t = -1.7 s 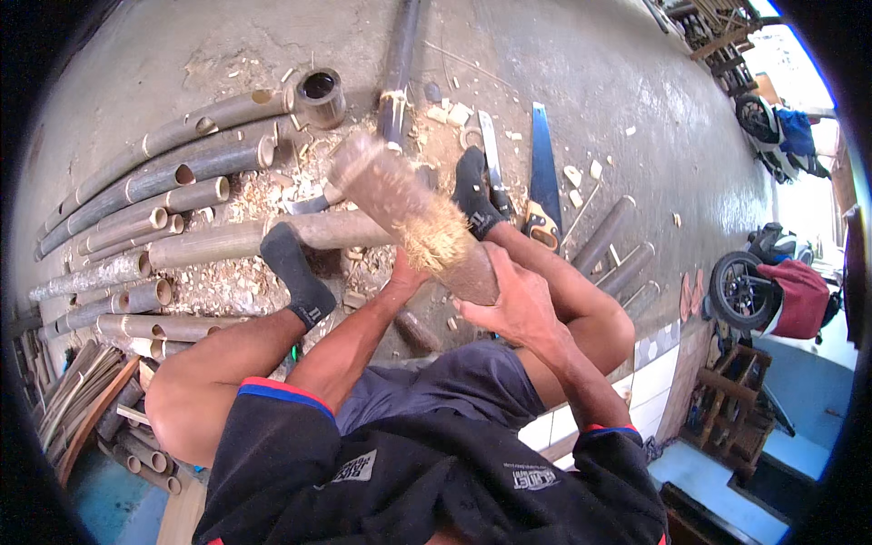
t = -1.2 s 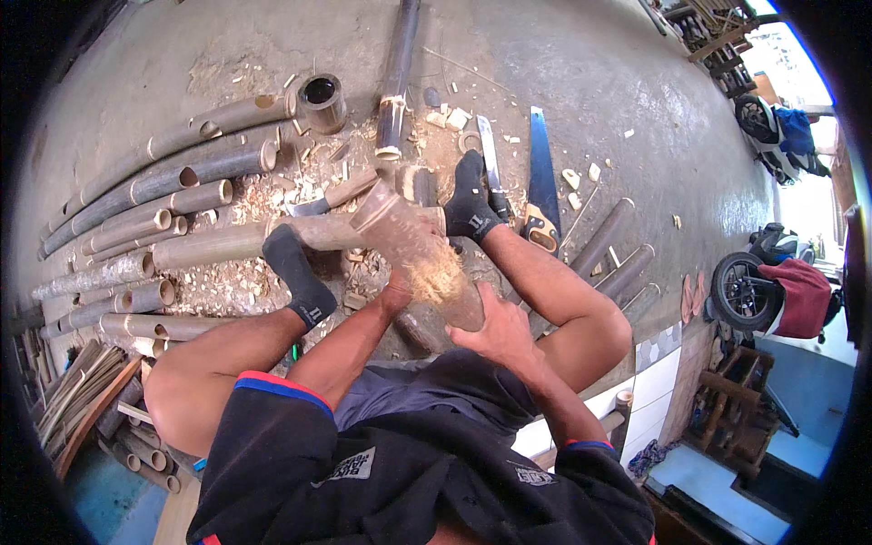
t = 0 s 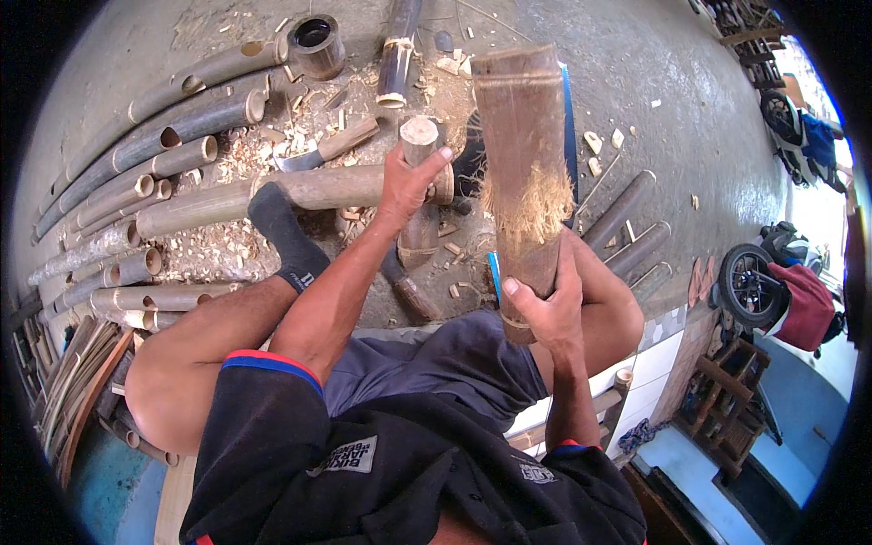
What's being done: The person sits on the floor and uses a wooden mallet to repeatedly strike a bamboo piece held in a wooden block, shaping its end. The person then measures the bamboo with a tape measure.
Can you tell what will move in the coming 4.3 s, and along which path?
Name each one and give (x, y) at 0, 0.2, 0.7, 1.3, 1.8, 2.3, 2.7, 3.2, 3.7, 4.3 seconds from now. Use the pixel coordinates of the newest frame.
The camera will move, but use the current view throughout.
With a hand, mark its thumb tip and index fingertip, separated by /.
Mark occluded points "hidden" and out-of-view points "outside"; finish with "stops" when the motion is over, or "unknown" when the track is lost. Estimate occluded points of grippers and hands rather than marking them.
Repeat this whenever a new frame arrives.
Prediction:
frayed bamboo mallet: (525, 191) (525, 149) (430, 145) (522, 149) (429, 212) (542, 225) (510, 196) (518, 191) (513, 153) (512, 155)
wooden-handled chisel: (418, 144) (413, 144) (419, 162) (426, 183) (420, 162) (414, 140) (409, 149) stops
left hand: (448, 152)/(438, 145) (446, 153)/(437, 145) (445, 166)/(438, 153) (454, 195)/(448, 169) (426, 198)/(427, 178) (448, 147)/(435, 140) stops
right hand: (510, 281)/(545, 222) (502, 251)/(544, 183) (480, 239)/(520, 169) (470, 267)/(520, 187) (453, 302)/(487, 245) (513, 293)/(549, 246) (496, 286)/(534, 226) (500, 282)/(543, 219) (499, 257)/(543, 191) (499, 255)/(545, 186)

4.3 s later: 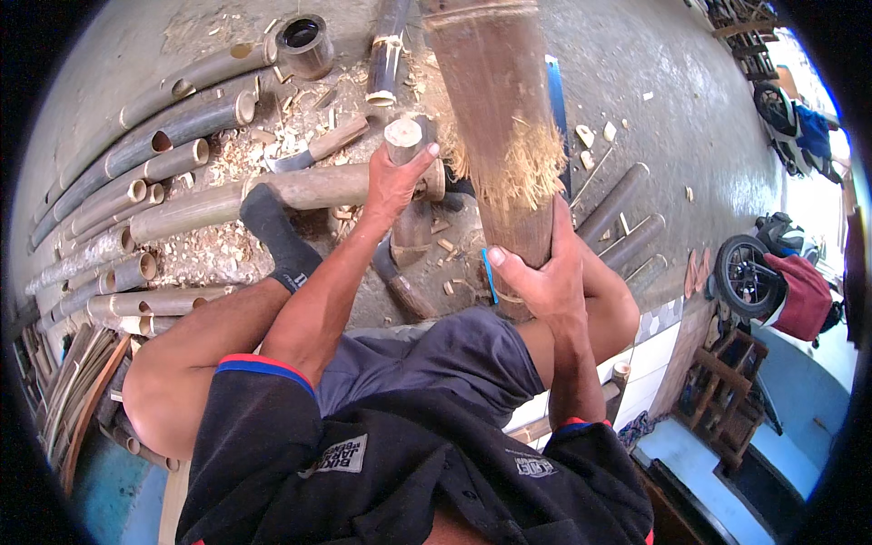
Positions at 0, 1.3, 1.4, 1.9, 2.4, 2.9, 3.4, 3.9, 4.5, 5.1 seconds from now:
frayed bamboo mallet: (504, 150) (473, 193) (511, 199) (502, 214) (494, 180) (501, 143) (441, 66) (400, 155) (502, 190) (482, 177)
left hand: (438, 150)/(423, 138) (427, 152)/(418, 148) (441, 144)/(423, 134) (421, 140)/(410, 138) (422, 145)/(412, 144) (419, 144)/(411, 144) (416, 146)/(412, 142) (422, 164)/(420, 144) (422, 153)/(411, 150) (425, 150)/(413, 152)
right hand: (492, 251)/(537, 181) (480, 284)/(521, 221) (493, 288)/(538, 233) (487, 288)/(524, 239) (484, 270)/(529, 208) (491, 247)/(541, 173) (448, 185)/(501, 98) (442, 238)/(475, 157) (484, 271)/(531, 214) (479, 260)/(523, 200)

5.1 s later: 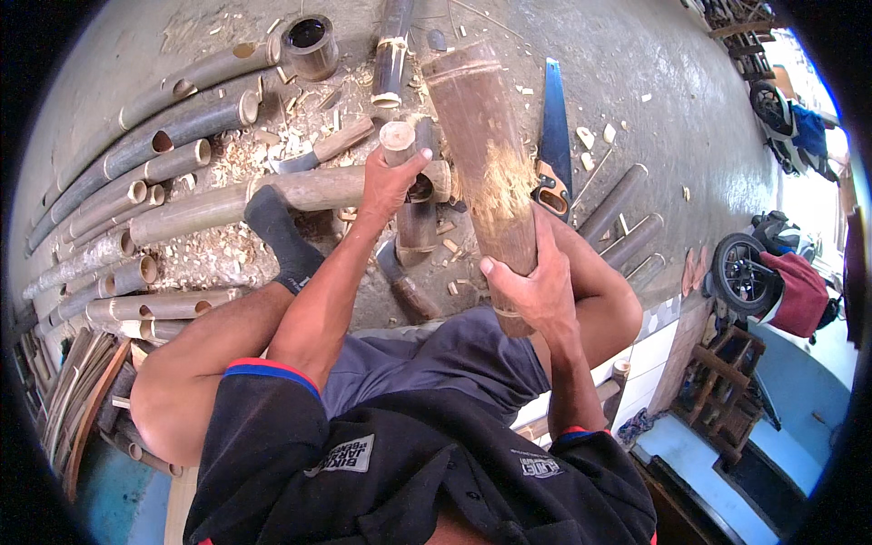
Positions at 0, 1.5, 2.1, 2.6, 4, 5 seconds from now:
frayed bamboo mallet: (490, 180) (538, 202) (527, 170) (478, 135) (445, 226) (598, 259)
wooden-handled chisel: (396, 147) (410, 129) (417, 144) (424, 147) hidden (465, 213)
left hand: (431, 152)/(419, 154) (437, 140)/(425, 125) (445, 153)/(435, 143) (448, 162)/(441, 145) (441, 202)/(447, 181) (473, 223)/(464, 200)
right hand: (488, 262)/(530, 202) (522, 269)/(551, 220) (515, 260)/(550, 198) (477, 229)/(517, 171) (444, 297)/(475, 258) (489, 309)/(504, 269)

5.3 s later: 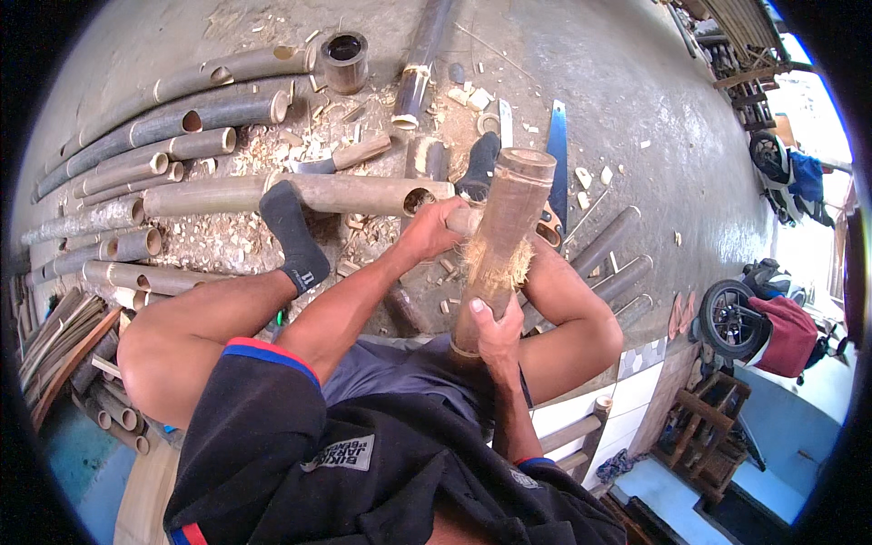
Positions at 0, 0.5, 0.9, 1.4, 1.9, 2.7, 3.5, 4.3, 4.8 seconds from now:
frayed bamboo mallet: (497, 255) (565, 274) (480, 252) (542, 262) (485, 257) (527, 258) (533, 262) (511, 239) (511, 244)
wooden-handled chisel: (461, 219) (465, 222) (448, 231) (449, 231) (387, 162) (462, 276) hidden hidden (302, 14)
left hand: (467, 223)/(464, 204) (471, 229)/(462, 214) (460, 234)/(455, 211) (461, 241)/(453, 223) (421, 177)/(409, 163) (454, 280)/(468, 258) (376, 218)/(367, 179) (466, 257)/(486, 231) (323, 13)/(299, 14)
right hand: (472, 301)/(487, 280) (483, 311)/(501, 283) (458, 300)/(479, 276) (484, 324)/(494, 289) (459, 306)/(475, 284) (479, 305)/(511, 277) (490, 307)/(511, 278) (478, 298)/(505, 258) (484, 289)/(496, 268)

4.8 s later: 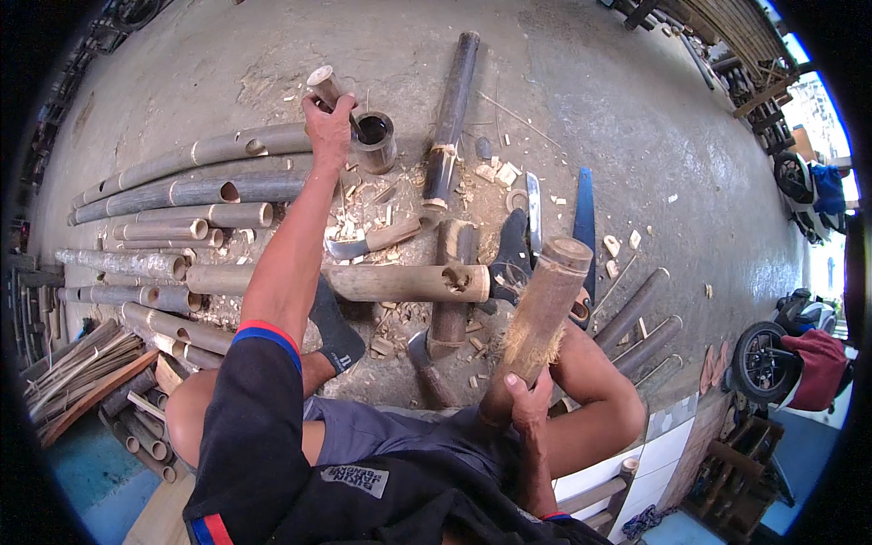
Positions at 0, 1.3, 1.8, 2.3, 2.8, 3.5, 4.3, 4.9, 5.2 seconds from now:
frayed bamboo mallet: (537, 331) (571, 370) (576, 369) (524, 327) (519, 291) (539, 284) (534, 329) (572, 336) (568, 352)
wooden-handled chisel: (331, 95) (493, 334) (485, 323) (484, 301) (472, 271) (475, 244) (321, 124) (436, 174) (500, 315)
left hand: (351, 96)/(328, 94) (496, 343)/(504, 321) (492, 332)/(494, 310) (497, 306)/(494, 289) (490, 286)/(490, 268) (492, 268)/(494, 254) (346, 112)/(348, 115) (450, 186)/(438, 154) (508, 322)/(514, 292)
right hand: (508, 376)/(523, 352) (511, 435)/(532, 398) (498, 426)/(531, 390) (491, 392)/(528, 360) (499, 364)/(541, 320) (525, 344)/(550, 307) (509, 381)/(533, 349) (532, 394)/(549, 357) (532, 411)/(544, 376)

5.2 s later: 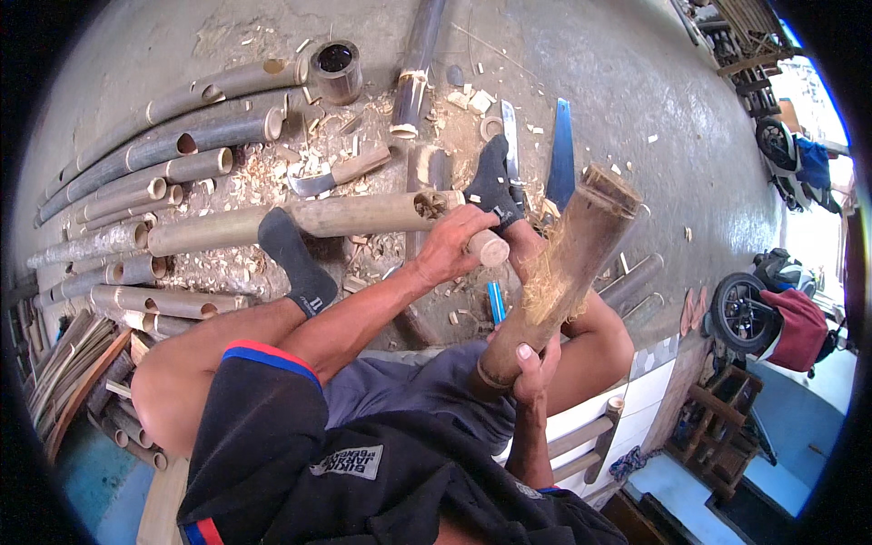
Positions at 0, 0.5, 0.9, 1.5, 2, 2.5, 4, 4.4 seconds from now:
frayed bamboo mallet: (556, 282) (545, 283) (512, 271) (610, 296) (471, 220) (537, 262) (529, 281) (528, 280)
wooden-handled chisel: (481, 244) (471, 249) (463, 237) (447, 223) (428, 193) (396, 143) (465, 249) (465, 247)
left hand: (489, 252)/(495, 218) (477, 253)/(472, 231) (476, 243)/(468, 219) (466, 227)/(456, 212) (458, 201)/(449, 179) (426, 139)/(416, 130) (478, 252)/(471, 231) (475, 252)/(469, 228)
right hand: (523, 346)/(532, 309) (514, 351)/(520, 314) (474, 328)/(510, 300) (472, 327)/(513, 285) (469, 291)/(503, 253) (504, 313)/(527, 288) (487, 342)/(513, 305) (485, 341)/(513, 306)

